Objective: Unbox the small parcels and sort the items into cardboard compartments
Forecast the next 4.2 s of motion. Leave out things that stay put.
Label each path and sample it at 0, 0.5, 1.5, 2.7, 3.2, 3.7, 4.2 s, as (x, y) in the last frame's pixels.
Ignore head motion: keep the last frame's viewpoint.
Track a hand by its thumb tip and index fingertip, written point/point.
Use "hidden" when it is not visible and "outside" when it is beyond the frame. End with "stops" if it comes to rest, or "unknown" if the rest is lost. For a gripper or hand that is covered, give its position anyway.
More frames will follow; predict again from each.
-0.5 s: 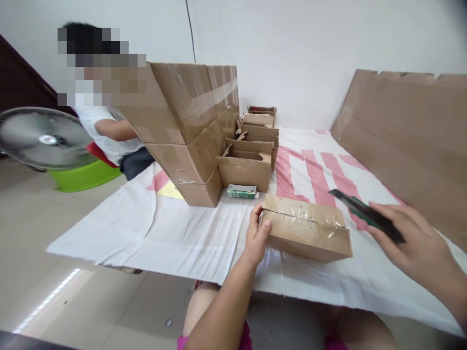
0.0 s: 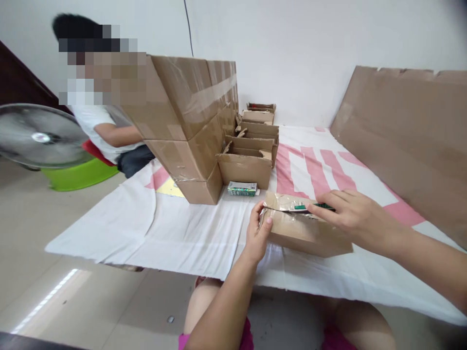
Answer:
small taped cardboard parcel: (306, 227) (315, 233) (314, 226) (308, 230) (315, 231) stops
green utility knife: (310, 208) (338, 223) (404, 236) hidden (402, 286) stops
left hand: (269, 217)/(265, 202) (275, 220)/(271, 205) (281, 223)/(280, 210) (289, 236)/(285, 230) (291, 237)/(287, 232) (289, 236)/(285, 229) (291, 233)/(289, 224)
right hand: (329, 210)/(310, 209) (367, 228)/(338, 225) (411, 246)/(405, 227) (321, 212)/(323, 219) (330, 209)/(332, 215) (366, 203)/(366, 207) outside

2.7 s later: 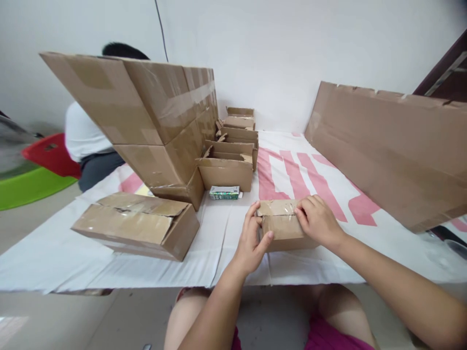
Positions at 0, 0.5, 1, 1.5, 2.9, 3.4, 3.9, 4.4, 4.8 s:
small taped cardboard parcel: (287, 225) (294, 225) (298, 225) (297, 225) (303, 233) (301, 231) (297, 226) (300, 230) (300, 230)
left hand: (271, 231)/(267, 227) (272, 233)/(268, 228) (270, 232)/(267, 226) (272, 229)/(270, 221) (269, 239)/(276, 244) (275, 242)/(271, 237) (276, 258)/(248, 205) (267, 251)/(260, 216) (263, 234)/(260, 226)
right hand: (297, 208)/(299, 213) (305, 205)/(307, 209) (334, 196)/(334, 200) (416, 266)/(412, 266) (389, 272)/(386, 267) (352, 245)/(345, 237) (288, 246)/(284, 232) (294, 250)/(295, 245) (293, 250)/(294, 243)

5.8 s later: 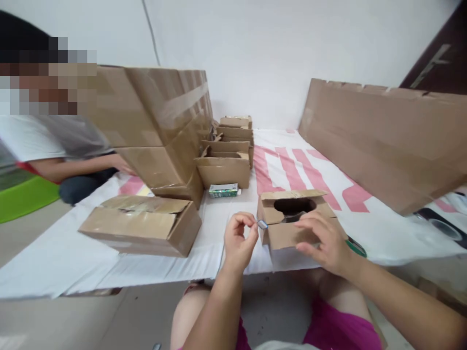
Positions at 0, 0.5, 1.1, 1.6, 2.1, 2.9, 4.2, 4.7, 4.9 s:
small taped cardboard parcel: (297, 219) (297, 219) (297, 219) (300, 225) (294, 223) (296, 216) (252, 202) stops
blue snack packet: (297, 218) (297, 218) (297, 218) (297, 218) (297, 218) hidden (316, 253) (319, 254) (349, 233)
small white label scrap: (262, 225) (350, 239) (401, 256) stops
left hand: (257, 224)/(251, 227) (271, 236)/(270, 235) (265, 221)/(260, 217) (279, 235)/(260, 201) (282, 246)/(258, 201) (284, 247)/(258, 200) (301, 281)/(304, 241) (306, 257)/(303, 244) (338, 244)/(320, 228)
right hand: (296, 246)/(293, 226) (356, 240)/(358, 245) (403, 252)/(408, 261) (355, 226)/(351, 220) (305, 218)/(298, 209) unknown

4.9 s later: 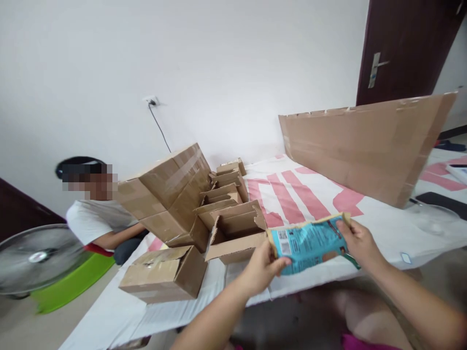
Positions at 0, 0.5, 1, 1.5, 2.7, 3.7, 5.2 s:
small taped cardboard parcel: (236, 234) (236, 234) (236, 234) (224, 237) (226, 215) (225, 211) (225, 211)
taped cardboard parcel with torn flap: (164, 274) (164, 274) (164, 274) (164, 274) (164, 274) (164, 274) (173, 281)
blue snack packet: (308, 244) (305, 199) (321, 275) (313, 284) (311, 285) (301, 276) (229, 237)
left hand: (289, 256)/(283, 245) (286, 211)/(282, 198) (294, 267)/(296, 247) (257, 253)/(262, 240) (233, 229)/(220, 232) (288, 292)/(296, 264) (146, 276)/(144, 273)
right hand: (335, 222)/(335, 231) (329, 190)/(323, 198) (320, 238)/(313, 241) (316, 244)/(310, 242) (314, 246)/(310, 246) (312, 246)/(309, 249) (309, 253)/(311, 254)

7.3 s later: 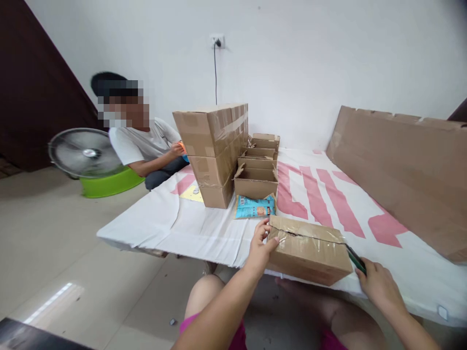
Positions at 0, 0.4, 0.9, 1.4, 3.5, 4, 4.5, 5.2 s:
taped cardboard parcel with torn flap: (308, 250) (305, 247) (303, 246) (305, 247) (309, 253) (296, 241) (303, 243) (308, 241)
green utility knife: (355, 260) (370, 249) (303, 219) (320, 231) hidden hidden hidden hidden
left hand: (277, 237)/(274, 233) (276, 235)/(278, 234) (274, 235)/(278, 234) (274, 234)/(275, 241) (282, 249)/(282, 247) (272, 243)/(279, 250) (287, 269)/(273, 219) (283, 267)/(271, 218)
right hand: (358, 265)/(361, 257) (373, 258)/(374, 249) (316, 226)/(300, 215) (341, 227)/(319, 225) (352, 268)/(350, 258) unknown

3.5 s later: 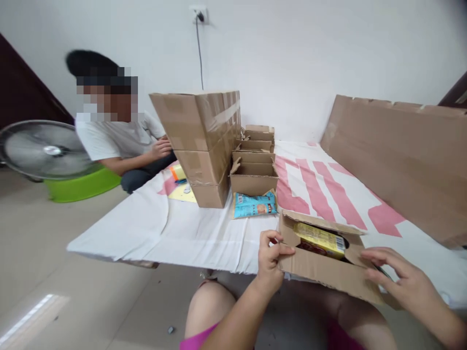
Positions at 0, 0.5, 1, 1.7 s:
taped cardboard parcel with torn flap: (325, 258) (315, 247) (317, 246) (322, 243)
left hand: (294, 254)/(294, 252) (283, 249)/(292, 255) (302, 277)/(278, 219) (296, 274)/(276, 217)

